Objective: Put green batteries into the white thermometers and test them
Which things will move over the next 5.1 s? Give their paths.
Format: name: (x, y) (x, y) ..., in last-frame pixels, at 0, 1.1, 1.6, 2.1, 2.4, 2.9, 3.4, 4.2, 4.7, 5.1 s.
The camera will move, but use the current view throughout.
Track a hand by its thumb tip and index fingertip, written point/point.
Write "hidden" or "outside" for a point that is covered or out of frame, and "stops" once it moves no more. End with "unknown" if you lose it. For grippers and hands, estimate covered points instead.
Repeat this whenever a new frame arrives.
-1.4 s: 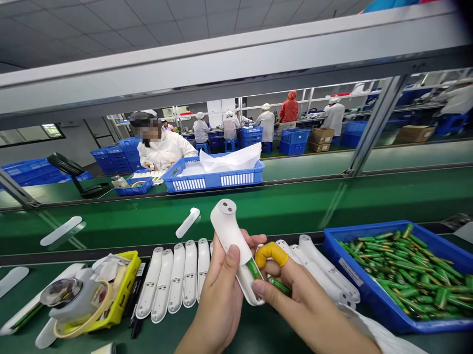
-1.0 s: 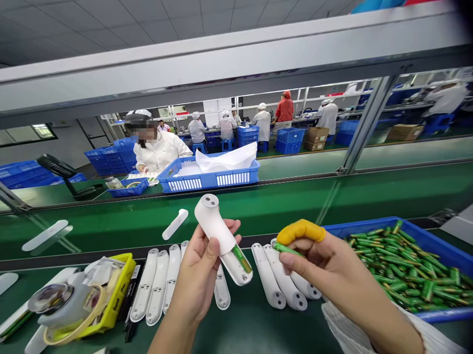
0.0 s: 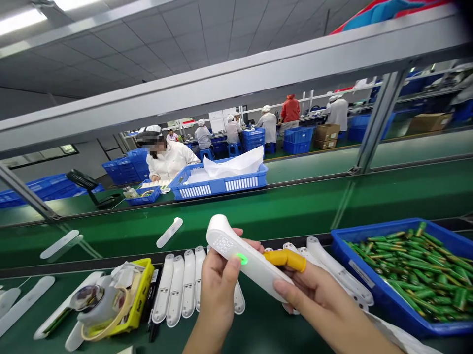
white thermometer: (248, 261) (289, 228) (189, 231) stops
white thermometer: hidden (282, 278) (270, 277) (254, 263) (236, 272) (231, 278) (225, 280) (240, 277) (251, 259) (245, 284)
green battery: hidden hidden hidden hidden hidden (295, 259) (247, 304) hidden hidden hidden
green battery: hidden hidden hidden hidden hidden (311, 259) (267, 307) (264, 289) hidden hidden
left hand: (237, 246)/(235, 228) (296, 308)/(293, 279) (267, 306)/(271, 279) (251, 245)/(240, 225) (218, 236)/(229, 225) (210, 237)/(223, 231) (203, 240)/(219, 242) (211, 245)/(229, 239) (239, 254)/(236, 223) (239, 287)/(248, 255)
right hand: (270, 272)/(256, 257) (288, 232)/(294, 237) (324, 224)/(324, 227) (366, 242)/(368, 240) (351, 244)/(355, 246) (301, 264)/(291, 266) (248, 321)/(249, 309) (260, 295)/(257, 285) (273, 269)/(264, 257) (268, 286)/(260, 300)

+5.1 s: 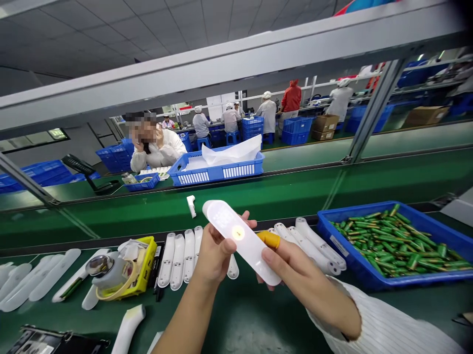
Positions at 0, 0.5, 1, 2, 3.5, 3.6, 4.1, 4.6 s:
white thermometer: (241, 241) (256, 227) (239, 203) (192, 208) stops
white thermometer: (286, 254) (286, 254) (286, 254) (260, 229) (228, 236) (228, 236) (238, 239) (246, 223)
green battery: hidden hidden hidden (332, 204) (250, 250) (250, 250) hidden hidden
green battery: hidden hidden hidden hidden (267, 234) (261, 240) (258, 248) hidden
left hand: (236, 241)/(244, 222) (253, 224)/(249, 208) (247, 205)/(242, 201) (254, 231)/(249, 202) (210, 212)/(212, 198) (210, 211)/(211, 198) (225, 215)/(220, 202) (239, 218)/(236, 199)
right hand: (259, 244)/(252, 258) (273, 219)/(277, 238) (340, 229)/(337, 223) (326, 198)/(331, 198) (269, 236)/(273, 257) (263, 244)/(268, 256) (249, 258)/(248, 241) (262, 235)/(256, 224)

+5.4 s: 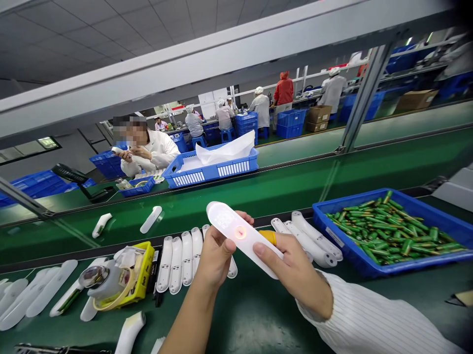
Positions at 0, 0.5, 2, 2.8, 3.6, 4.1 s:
white thermometer: (244, 238) (237, 243) (123, 225) stops
white thermometer: (284, 231) (284, 231) (284, 231) (272, 237) (208, 248) (225, 242)
green battery: hidden hidden hidden (321, 193) (233, 265) (246, 255)
green battery: hidden hidden hidden hidden (249, 265) (260, 253)
left hand: (232, 243)/(244, 218) (227, 251)/(240, 226) (261, 218)/(258, 205) (275, 263)/(276, 243) (187, 214)/(199, 207) (202, 213)/(209, 204)
right hand: (251, 240)/(261, 262) (249, 251)/(247, 261) unknown

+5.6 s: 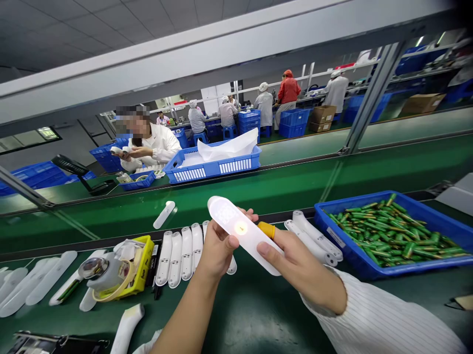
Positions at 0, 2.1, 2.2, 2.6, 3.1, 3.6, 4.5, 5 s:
white thermometer: (245, 234) (210, 205) stops
white thermometer: (310, 243) (283, 238) (270, 238) (224, 225) (243, 224) (238, 222) (239, 218) (254, 226)
green battery: hidden hidden hidden hidden (286, 213) (262, 236) (264, 230) hidden
green battery: hidden hidden hidden hidden (322, 228) (284, 242) (291, 221) (275, 230)
left hand: (236, 239)/(247, 216) (300, 239)/(286, 226) (288, 230)/(277, 221) (221, 205)/(223, 203) (239, 215)/(231, 197) (246, 223)/(224, 196) (244, 216)/(221, 193) (264, 226)/(232, 197)

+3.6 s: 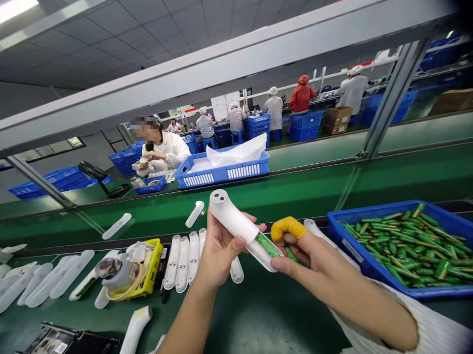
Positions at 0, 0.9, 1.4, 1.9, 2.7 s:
white thermometer: (244, 230) (247, 226) (262, 236) (254, 227) (249, 250)
green battery: (290, 254) (297, 233) (281, 241) (269, 228) hidden
left hand: (250, 233)/(230, 204) (249, 226)/(227, 200) (269, 236)/(238, 204) (253, 228)/(230, 205) (235, 254)/(247, 229)
right hand: (268, 254)/(269, 248) (298, 226)/(287, 218) (273, 241)/(280, 238) (276, 243)/(266, 224) (260, 255)/(258, 269)

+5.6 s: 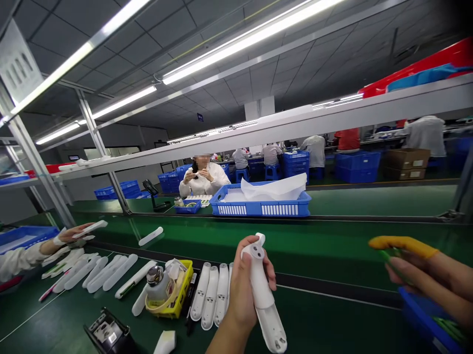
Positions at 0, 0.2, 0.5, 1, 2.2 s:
white thermometer: (262, 295) (249, 290) (248, 284) (250, 283) (264, 261)
green battery: hidden (337, 275) (267, 298) (263, 302) hidden
green battery: hidden (353, 274) (290, 313) (281, 304) hidden
left hand: (247, 248)/(257, 240) (231, 242)/(241, 238) (227, 242)/(236, 238) (230, 244)/(242, 242) (259, 256)/(257, 235)

